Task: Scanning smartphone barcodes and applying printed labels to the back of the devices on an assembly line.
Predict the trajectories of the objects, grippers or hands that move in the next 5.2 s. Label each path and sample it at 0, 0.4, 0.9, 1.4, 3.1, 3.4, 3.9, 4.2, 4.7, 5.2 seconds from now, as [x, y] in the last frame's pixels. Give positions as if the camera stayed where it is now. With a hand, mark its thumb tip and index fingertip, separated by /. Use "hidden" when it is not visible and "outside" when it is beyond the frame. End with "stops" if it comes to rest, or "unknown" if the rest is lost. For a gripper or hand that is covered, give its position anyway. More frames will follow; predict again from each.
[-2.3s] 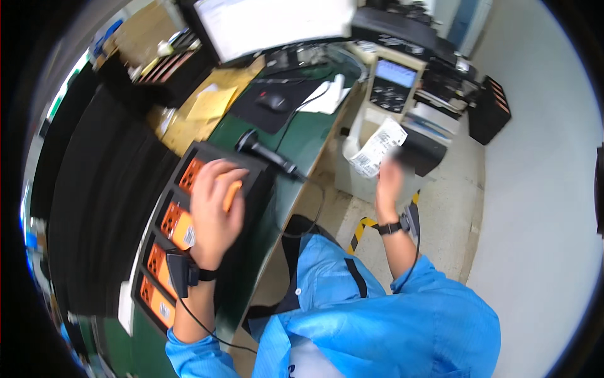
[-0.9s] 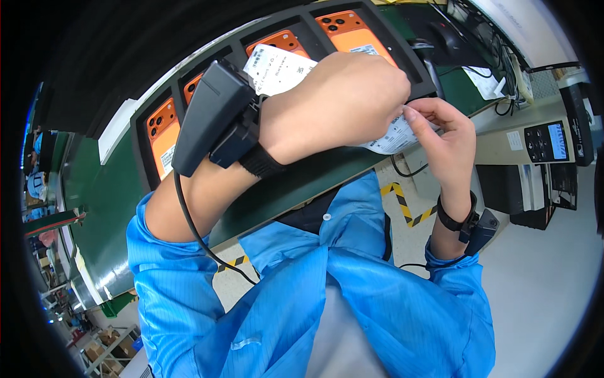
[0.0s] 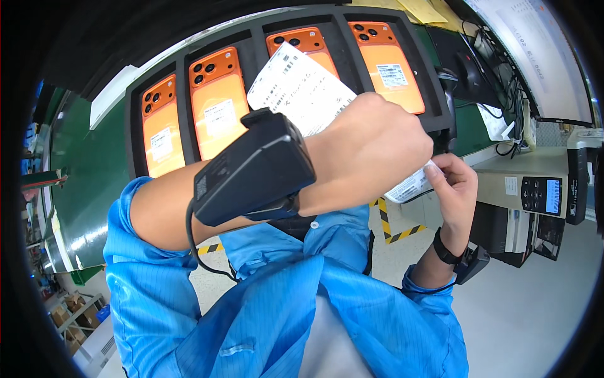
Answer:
white barcode label strip: [304, 94] [302, 120] [374, 120] [370, 133] [327, 57] [296, 59] [311, 62] [291, 52] [290, 123] [304, 138]
white barcode label: hidden hidden [453, 159] [472, 118] hidden hidden hidden hidden hidden hidden
white barcode label: hidden hidden hidden hidden hidden hidden hidden hidden [409, 40] [376, 27]
orange smartphone: [307, 52] [307, 52] [307, 52] [307, 52] [307, 52] [307, 52] [307, 52] [307, 52] [307, 52] [308, 68]
left hand: [382, 160]/[388, 154] [382, 163]/[386, 156] [398, 83]/[391, 76] [408, 110]/[415, 105] [329, 27]/[317, 25] [298, 33]/[291, 33] [305, 29]/[302, 30] [294, 11]/[294, 8] [342, 84]/[346, 77] [334, 102]/[334, 97]
right hand: [425, 166]/[424, 165] [431, 165]/[430, 169] [468, 152]/[462, 151] [494, 131]/[489, 120] [400, 31]/[393, 27] [327, 24]/[329, 9] [321, 19]/[328, 16] [353, 11]/[353, 7] [433, 42]/[423, 44] [401, 17]/[395, 20]

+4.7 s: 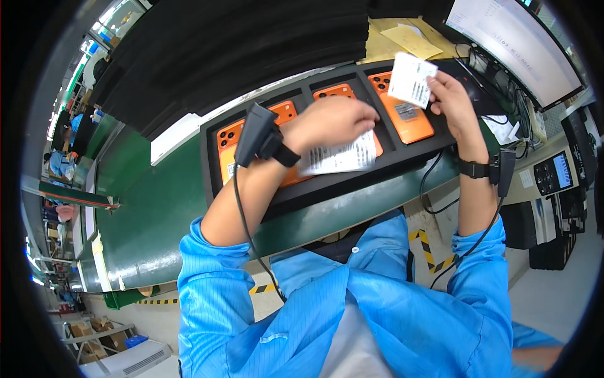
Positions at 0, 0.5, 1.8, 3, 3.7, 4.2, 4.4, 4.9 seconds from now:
white barcode label strip: [338, 156] [349, 165] [310, 107] [312, 74] [298, 165] [305, 173] [290, 168] [279, 114]
white barcode label: [412, 79] [387, 75] hidden hidden [357, 92] stops
white barcode label: hidden hidden hidden hidden [324, 74] [327, 77] [311, 109] [311, 109]
orange smartphone: [347, 113] [346, 115] [336, 123] stops
orange smartphone: [285, 128] [285, 128] [285, 128] [285, 128] [287, 139] [276, 120] [266, 109] [287, 150]
left hand: [370, 123]/[372, 118] [367, 137]/[366, 134] [298, 96]/[298, 95] [279, 68]/[277, 70] [300, 139]/[300, 137] [312, 141]/[311, 141] [297, 135]/[293, 133] [265, 90]/[264, 90]
right hand: [427, 77]/[421, 81] [401, 63]/[398, 66] [331, 81]/[334, 77] [343, 56]/[347, 64] [336, 60]/[334, 60] [336, 62]/[334, 63] [306, 96]/[306, 95] [286, 109]/[284, 108]

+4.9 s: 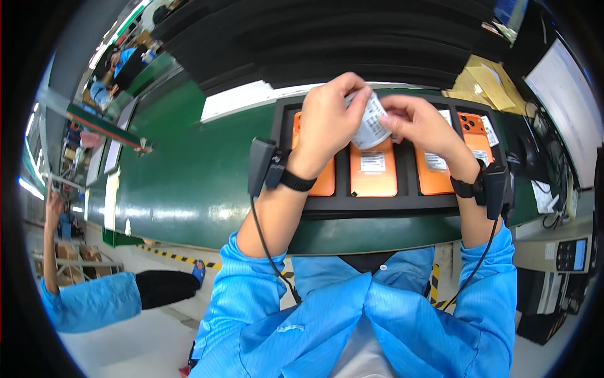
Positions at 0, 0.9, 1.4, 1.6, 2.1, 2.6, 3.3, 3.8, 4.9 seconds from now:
white barcode label strip: [369, 121] [376, 79] [332, 126] [333, 125] [334, 123] [334, 123] [320, 128] outside hidden
white barcode label: [445, 118] [445, 118] [445, 118] [445, 118] [445, 118] [445, 118] [451, 133] hidden hidden
orange smartphone: [477, 142] [477, 142] [477, 142] [477, 142] [477, 142] [477, 142] [492, 157] hidden hidden
orange smartphone: [319, 170] [305, 138] [297, 114] [297, 120] [306, 134] [312, 147] [293, 150] outside hidden
left hand: [366, 91]/[362, 91] [333, 173]/[335, 160] [307, 156]/[305, 151] [319, 161]/[312, 156] [327, 160]/[323, 152] [293, 172]/[274, 144] [268, 193]/[255, 155] [87, 34]/[119, 2] [484, 275]/[483, 273]
right hand: [379, 119]/[373, 115] [396, 80]/[390, 82] [336, 114]/[334, 106] [330, 107]/[326, 100] [342, 112]/[339, 98] [476, 137]/[478, 119] [524, 173]/[514, 159] unknown

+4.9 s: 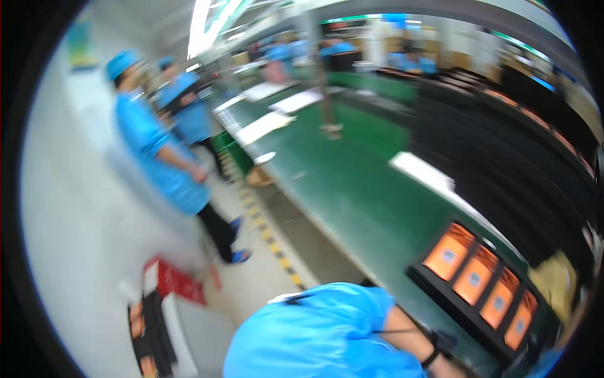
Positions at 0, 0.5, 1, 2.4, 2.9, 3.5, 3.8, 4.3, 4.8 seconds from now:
black handheld barcode scanner: hidden hidden hidden [527, 359] [525, 340] [497, 309] [480, 289] [478, 291] [451, 263]
left hand: outside outside outside [457, 349]/[457, 344] [439, 347]/[446, 348] [437, 348]/[446, 351] [457, 324]/[459, 336] [440, 344]/[445, 347] [436, 342]/[440, 345]

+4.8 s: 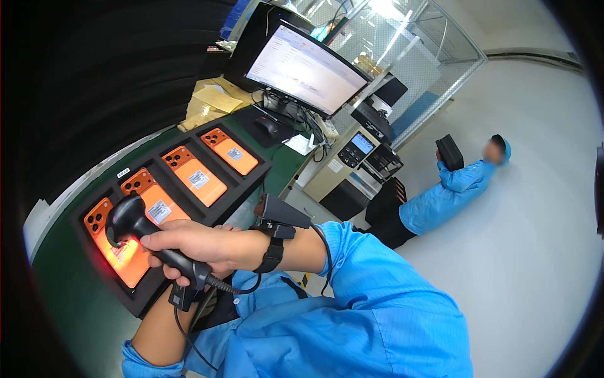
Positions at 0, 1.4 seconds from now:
black handheld barcode scanner: [146, 234] [264, 140]
right hand: [147, 240]/[156, 255] [269, 147]/[270, 139]

